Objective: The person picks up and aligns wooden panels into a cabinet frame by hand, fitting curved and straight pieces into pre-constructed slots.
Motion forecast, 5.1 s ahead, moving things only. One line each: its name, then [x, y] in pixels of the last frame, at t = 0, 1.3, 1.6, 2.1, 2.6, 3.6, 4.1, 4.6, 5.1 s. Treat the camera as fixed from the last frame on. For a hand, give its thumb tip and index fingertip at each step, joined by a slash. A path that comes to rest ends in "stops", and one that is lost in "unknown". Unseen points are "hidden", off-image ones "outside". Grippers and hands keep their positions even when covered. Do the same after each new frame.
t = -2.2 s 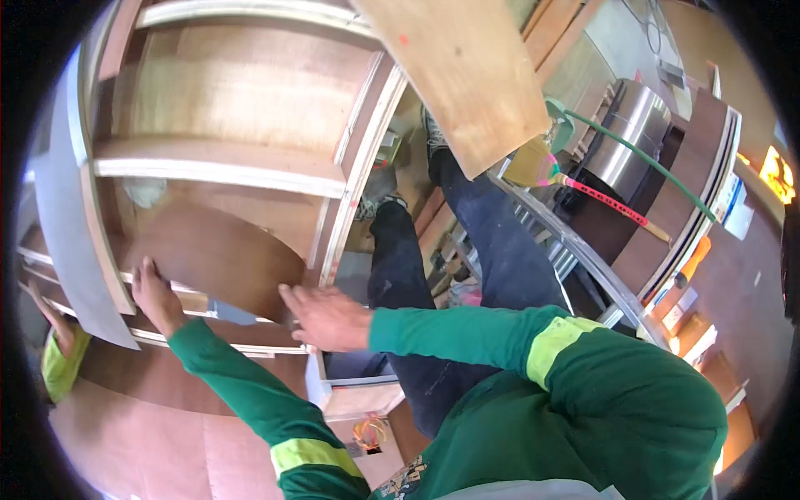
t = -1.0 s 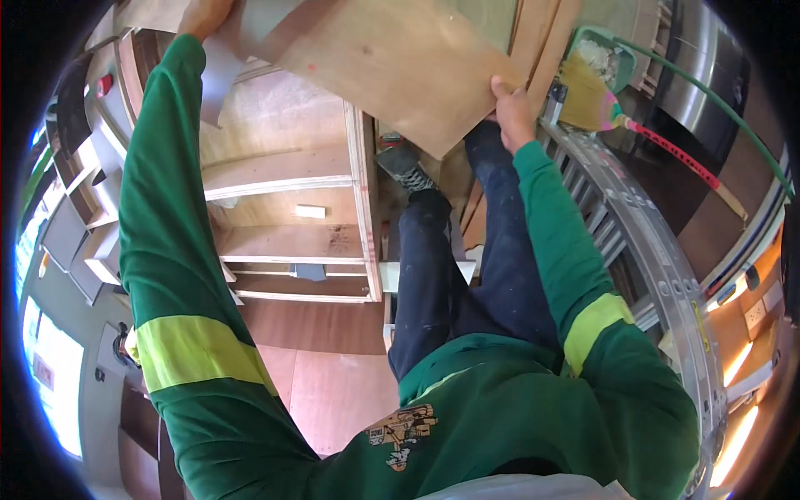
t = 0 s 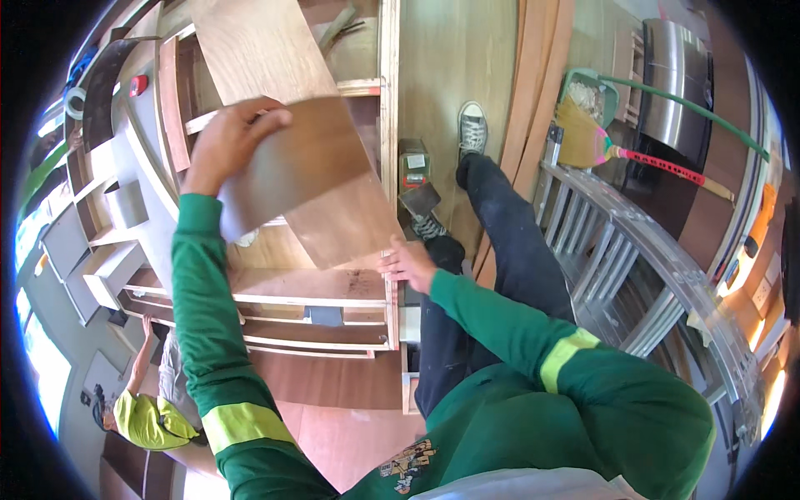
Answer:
brown flexible laminate sheet: [294, 160] [309, 53] [309, 52] [305, 55] [301, 48] [311, 22] stops
long light plywood board: [290, 106] [252, 16] stops
left hand: [286, 114]/[276, 111] [293, 70]/[252, 78] [294, 71]/[253, 77] [288, 76]/[251, 78] [299, 70]/[263, 66] [341, 13]/outside outside outside outside
right hand: [396, 228]/[387, 248] [428, 64]/[434, 63] [501, 121]/[501, 124] [517, 72]/[527, 71] [585, 78]/[594, 80] [558, 54]/[566, 50] [529, 26]/[537, 22] [537, 29]/[544, 28] [541, 32]/[549, 30]

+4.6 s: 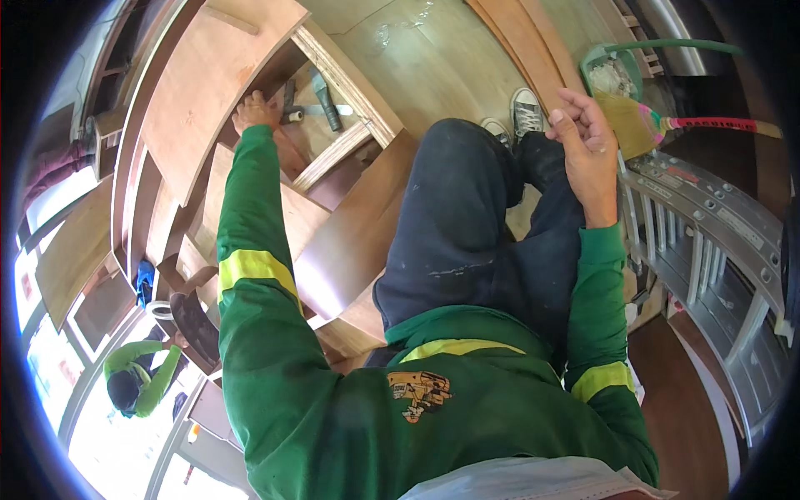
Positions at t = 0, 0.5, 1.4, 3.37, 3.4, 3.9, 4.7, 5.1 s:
brown flexible laminate sheet: [354, 231] [354, 231] [354, 231] [336, 228] [333, 228] [283, 177] [278, 186] [289, 191]
pale wooden sanding block: hidden hidden hidden [564, 153] [563, 151] [559, 156] [448, 91] [385, 67]
short reddish-brown wood offcut: [288, 150] [284, 170] [284, 170] hidden hidden hidden hidden hidden
left hand: [272, 109]/[256, 102] [251, 144]/[241, 136] [357, 167]/[358, 171] [406, 156]/[375, 141] [402, 156]/[371, 142] [334, 118]/[291, 101] [337, 101]/[316, 84] [375, 94]/[335, 77]
right hand: [555, 112]/[556, 95] [559, 108]/[560, 91] [612, 113]/[614, 97] [538, 177]/[536, 151] [538, 178]/[534, 148] [550, 185]/[536, 159] [464, 105]/[447, 109] [394, 73]/[393, 87]

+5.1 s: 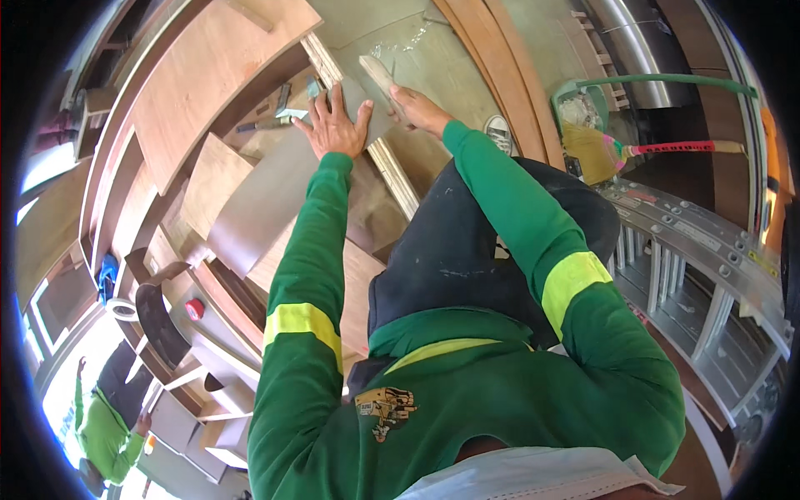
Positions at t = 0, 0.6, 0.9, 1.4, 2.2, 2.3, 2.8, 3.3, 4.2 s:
brown flexible laminate sheet: [275, 187] [287, 185] [276, 167] [265, 161] [265, 162] [264, 163] [267, 166] [268, 165] [265, 175]
pale wooden sanding block: [382, 82] [364, 77] [375, 92] [359, 75] [360, 68] [360, 70] [363, 75] [364, 73] [351, 82]
left hand: [370, 106]/[336, 85] [372, 120]/[350, 98] [334, 115]/[316, 111] [325, 104]/[308, 105] [324, 102]/[307, 102] [326, 103]/[309, 95] [345, 94]/[332, 82] [340, 85]/[331, 84] [339, 89]/[323, 85]
right hand: [390, 88]/[386, 103] [370, 86]/[369, 97] [361, 119]/[374, 105] [352, 110]/[364, 95] [349, 103]/[362, 89] [350, 102]/[363, 90] [350, 100]/[358, 99] [348, 96]/[357, 98] [353, 78]/[354, 85]

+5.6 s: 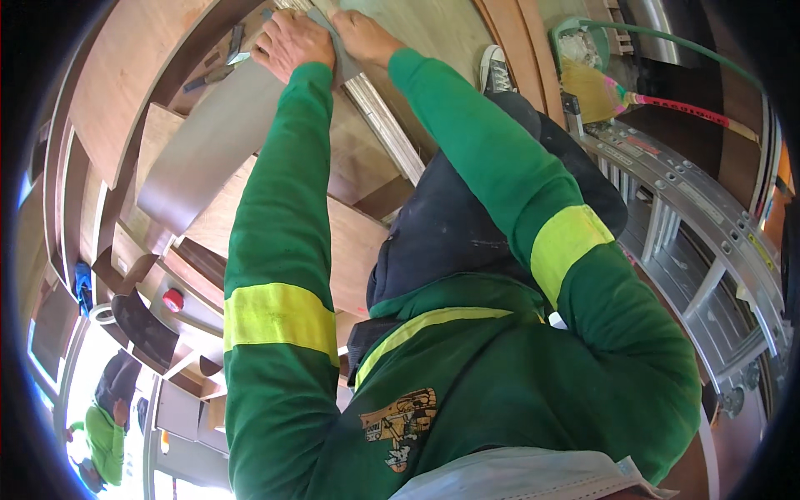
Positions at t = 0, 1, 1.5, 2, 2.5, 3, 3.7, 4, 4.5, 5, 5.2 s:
pale wooden sanding block: [330, 12] [349, 34] [360, 46] [366, 53] [370, 56] outside [335, 3] [342, 10] [347, 26] [385, 82] [366, 50]
right hand: [331, 10]/[334, 24] [339, 13]/[338, 24] [370, 53]/[377, 71] [376, 58]/[380, 72] [379, 63]/[383, 77] outside/[332, 2] outside/[334, 12] [344, 14]/[347, 24] [357, 33]/[364, 50] [393, 91]/[399, 104] [379, 62]/[384, 77]

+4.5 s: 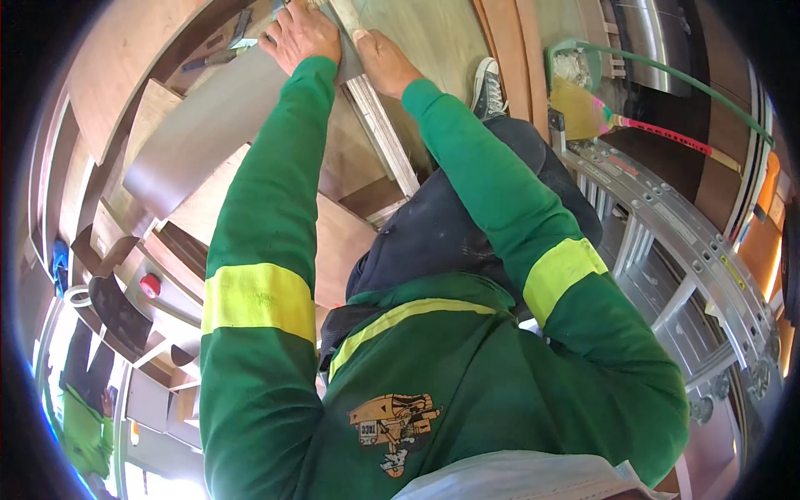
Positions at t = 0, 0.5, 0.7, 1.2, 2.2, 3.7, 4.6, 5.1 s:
pale wooden sanding block: [351, 25] [380, 83] [366, 50] outside outside [363, 45] outside [389, 86]
left hand: [312, 6]/[294, 1] [314, 8]/[301, 6] [318, 8]/[308, 8] [318, 12]/[308, 10] [320, 9]/[307, 7] [319, 12]/[308, 10] [321, 9]/[310, 9] [317, 17]/[304, 12]
right hand: [360, 33]/[364, 50] [388, 94]/[390, 106] [378, 64]/[379, 79] outside/[340, 11] outside/[344, 11] [375, 57]/[375, 70] outside/[339, 6] [395, 92]/[396, 95]

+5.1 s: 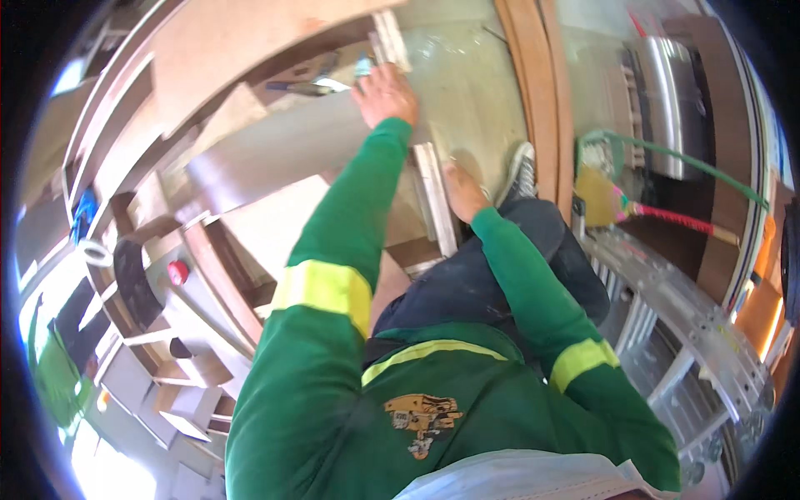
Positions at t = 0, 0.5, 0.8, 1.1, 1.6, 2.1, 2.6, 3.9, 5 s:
brown flexible laminate sheet: [294, 144] [230, 170] [206, 326] [196, 346] [178, 372] [582, 242] [620, 325] [416, 406] [502, 427]
pale wooden sanding block: [445, 156] [416, 99] [361, 147] [360, 175] hidden hidden hidden hidden hidden
left hand: [400, 78]/[389, 70] [332, 81]/[308, 79] [171, 330]/[168, 319] [153, 391]/[159, 377] [128, 410]/[136, 383] unknown
right hand: [451, 162]/[448, 165] [411, 124]/[424, 110] [369, 161]/[388, 147] [376, 188]/[386, 174] [356, 160]/[352, 154] [507, 302]/[511, 261] [583, 389]/[586, 389] [349, 413]/[346, 417] [410, 352]/[400, 353]

